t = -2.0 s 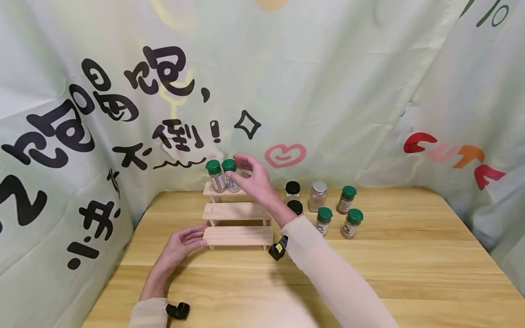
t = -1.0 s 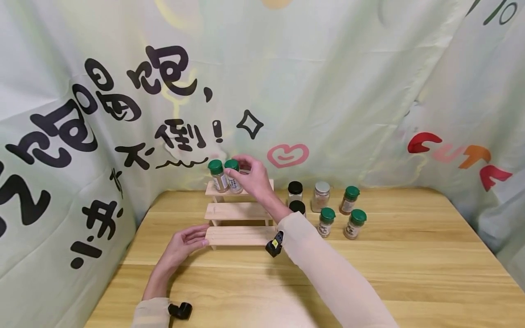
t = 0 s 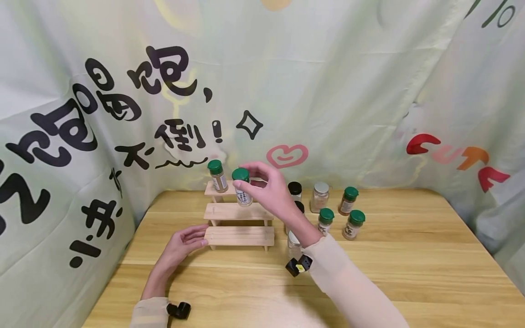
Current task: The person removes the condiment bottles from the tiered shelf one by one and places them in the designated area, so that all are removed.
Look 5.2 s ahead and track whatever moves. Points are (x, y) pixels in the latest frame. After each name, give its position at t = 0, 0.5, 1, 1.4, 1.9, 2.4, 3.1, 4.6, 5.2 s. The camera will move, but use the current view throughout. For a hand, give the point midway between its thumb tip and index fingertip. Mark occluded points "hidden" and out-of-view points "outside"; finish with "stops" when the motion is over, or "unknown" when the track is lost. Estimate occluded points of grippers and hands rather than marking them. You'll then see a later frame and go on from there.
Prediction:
green-capped spice bottle with blue-and-white label: (243, 187) (256, 200) (273, 213) (286, 221) (308, 227) (324, 233) (328, 242) (327, 247) (326, 248)
right hand: (240, 175) (256, 189) (275, 204) (291, 211) (316, 216) (330, 223) (335, 234) (335, 234) (319, 218)

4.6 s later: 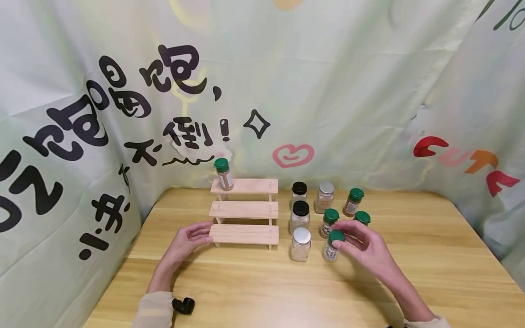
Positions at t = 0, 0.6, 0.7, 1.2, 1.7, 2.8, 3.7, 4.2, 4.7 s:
right hand: (340, 234) (325, 217) (320, 214) (290, 201) (264, 190) (236, 172) (223, 163) (221, 162) (225, 165)

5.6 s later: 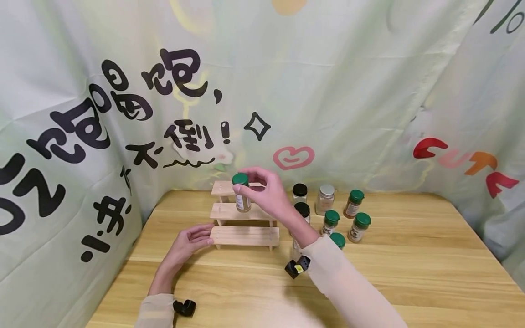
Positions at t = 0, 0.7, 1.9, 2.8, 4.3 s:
green-capped spice bottle with white label: (242, 192) (257, 205) (295, 223) (328, 227) (368, 241)
right hand: (240, 180) (256, 194) (299, 212) (334, 218) (377, 232)

